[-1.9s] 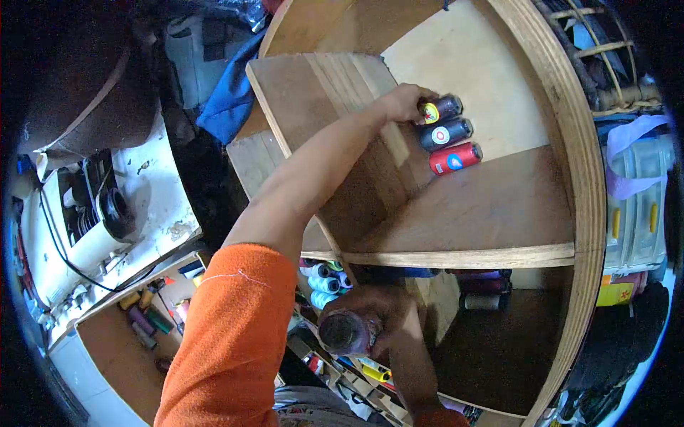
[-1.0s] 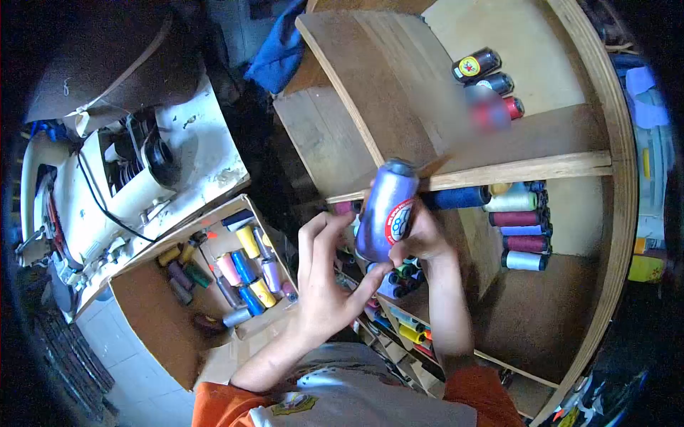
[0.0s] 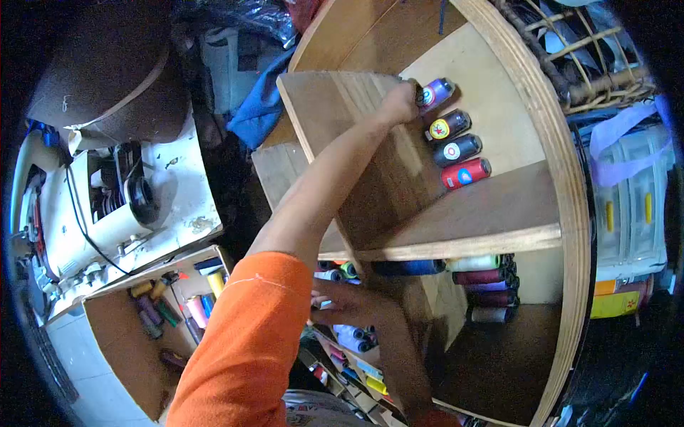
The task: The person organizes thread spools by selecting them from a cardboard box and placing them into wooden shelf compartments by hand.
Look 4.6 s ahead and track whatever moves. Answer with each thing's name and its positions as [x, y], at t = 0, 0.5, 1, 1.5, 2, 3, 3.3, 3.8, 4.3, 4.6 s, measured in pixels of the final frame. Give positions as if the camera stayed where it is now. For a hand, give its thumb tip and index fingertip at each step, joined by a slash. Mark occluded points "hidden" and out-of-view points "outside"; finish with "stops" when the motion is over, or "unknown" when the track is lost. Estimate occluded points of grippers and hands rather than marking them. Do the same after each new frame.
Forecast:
blue thread spool: [214, 345] [214, 345] [214, 345] [215, 343] [215, 334] [221, 287] [267, 219] [321, 176] [421, 68] [428, 80]
yellow thread spool: [227, 339] [227, 339] [227, 339] [230, 330] [237, 334] [350, 310] stops
left hand: [425, 114]/[417, 92] [424, 108]/[432, 96] [175, 297]/[177, 284] [236, 330]/[219, 330] [240, 326]/[221, 327] [235, 303]/[203, 231] [291, 224]/[246, 168] [343, 198]/[311, 145] [417, 87]/[409, 63] [419, 93]/[414, 74]
right hand: [309, 314]/[287, 286] [315, 305]/[294, 278] [322, 294]/[300, 275] [320, 291]/[301, 274] [322, 295]/[301, 274] [343, 338]/[357, 290] stops

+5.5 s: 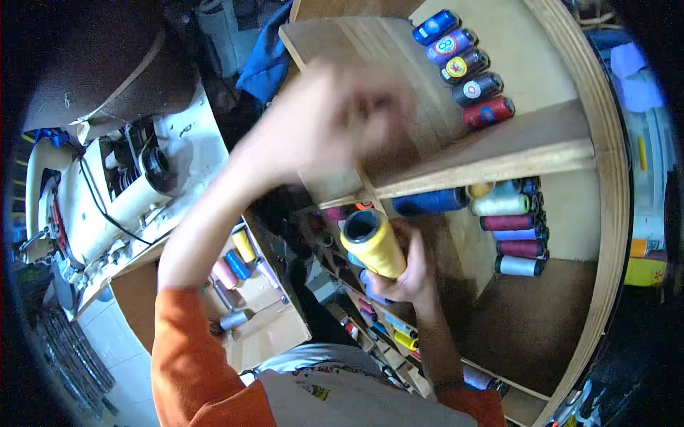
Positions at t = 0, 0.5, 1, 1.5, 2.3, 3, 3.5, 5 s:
yellow thread spool: [373, 243] [379, 255] [368, 29] [419, 10] stops
lavender thread spool with round label: [268, 274] [268, 274] [268, 274] [268, 274] [268, 274] [268, 274] [270, 270] [253, 275]
pink thread spool: [224, 273] [224, 273] [224, 273] [224, 273] [224, 273] [224, 273] [224, 273] [217, 262]
left hand: [395, 128]/[402, 104] [344, 265]/[374, 250] [363, 64]/[348, 27] [403, 14]/[402, 11] [396, 15]/[396, 17] [228, 298]/[227, 296] [229, 294]/[215, 291] [238, 262]/[205, 260]
right hand: [364, 272]/[388, 222] [372, 282]/[378, 235] [400, 275]/[381, 224] [385, 267]/[376, 237] [384, 270]/[381, 244] [242, 301]/[245, 294] [276, 296]/[281, 290] [247, 294]/[252, 276]

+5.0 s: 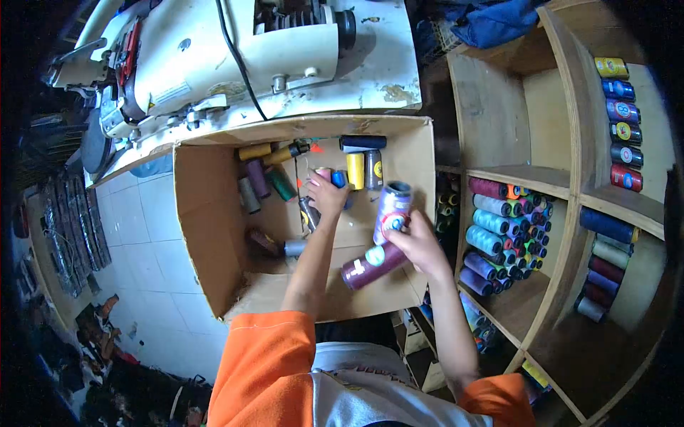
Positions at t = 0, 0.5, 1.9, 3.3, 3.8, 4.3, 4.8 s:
maroon thread spool with teal label: [372, 266] [417, 282] hidden [629, 169] [629, 166] [642, 182] [642, 182]
lavender thread spool with round label: [392, 211] [434, 218] [514, 249] [422, 71] [419, 70] [468, 67] [552, 75]
pink thread spool: [323, 177] [322, 176] [437, 255] [402, 59] [403, 61] [404, 58] [555, 125]
left hand: [349, 188]/[308, 169] [346, 188]/[308, 164] [333, 233]/[467, 201] [411, 45]/[417, 52] [415, 44]/[417, 51] [411, 42]/[417, 52] [525, 72]/[526, 62]
right hand: [385, 232]/[392, 213] [431, 241]/[428, 214] [640, 292]/[667, 227] [633, 167]/[640, 171] [633, 164]/[640, 171] [595, 69]/[599, 81] [553, 176]/[557, 159]

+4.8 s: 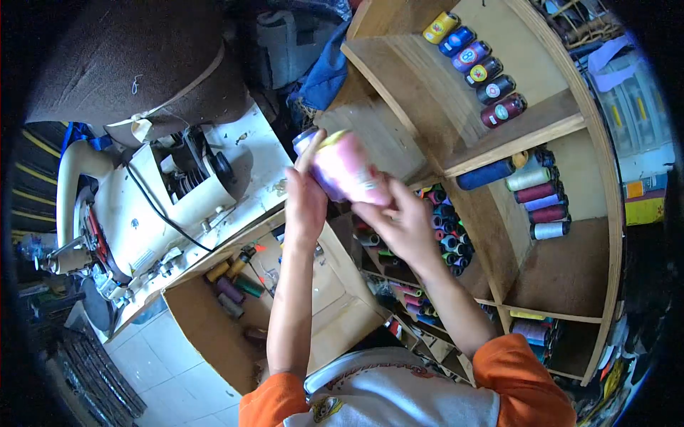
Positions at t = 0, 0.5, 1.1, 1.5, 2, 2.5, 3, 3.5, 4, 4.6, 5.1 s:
lavender thread spool with round label: [312, 156] [362, 133] [456, 41] [503, 84] [489, 92] stops
pink thread spool: [351, 169] [449, 238] [447, 228] [443, 230] [445, 228] [458, 228] [473, 49] [478, 72] [472, 74] stops
blue thread spool: [292, 266] [292, 266] [292, 266] [292, 266] [292, 266] [292, 266] [292, 266] [292, 266] [287, 264] [283, 261] [262, 283]
yellow thread spool: [294, 249] [294, 249] [294, 249] [294, 249] [294, 249] [294, 249] [294, 249] [294, 249] [292, 248] [290, 245] [270, 278]
left hand: [301, 165]/[318, 136] [362, 140]/[354, 114] [473, 64]/[460, 30] [499, 96]/[501, 75] [478, 90]/[478, 78] [440, 249]/[445, 213] [469, 71]/[456, 49] [473, 81]/[467, 67] [377, 90]/[374, 93] [303, 248]/[276, 258] [280, 276]/[260, 278]
right hand: [364, 205]/[372, 185] [455, 255]/[461, 220] [455, 241]/[461, 211] [452, 246]/[458, 215] [452, 247]/[458, 211] [457, 242]/[461, 208] [456, 245]/[460, 206] [457, 242]/[459, 209] [459, 236]/[459, 207] [374, 308]/[366, 295] [301, 263]/[311, 251]

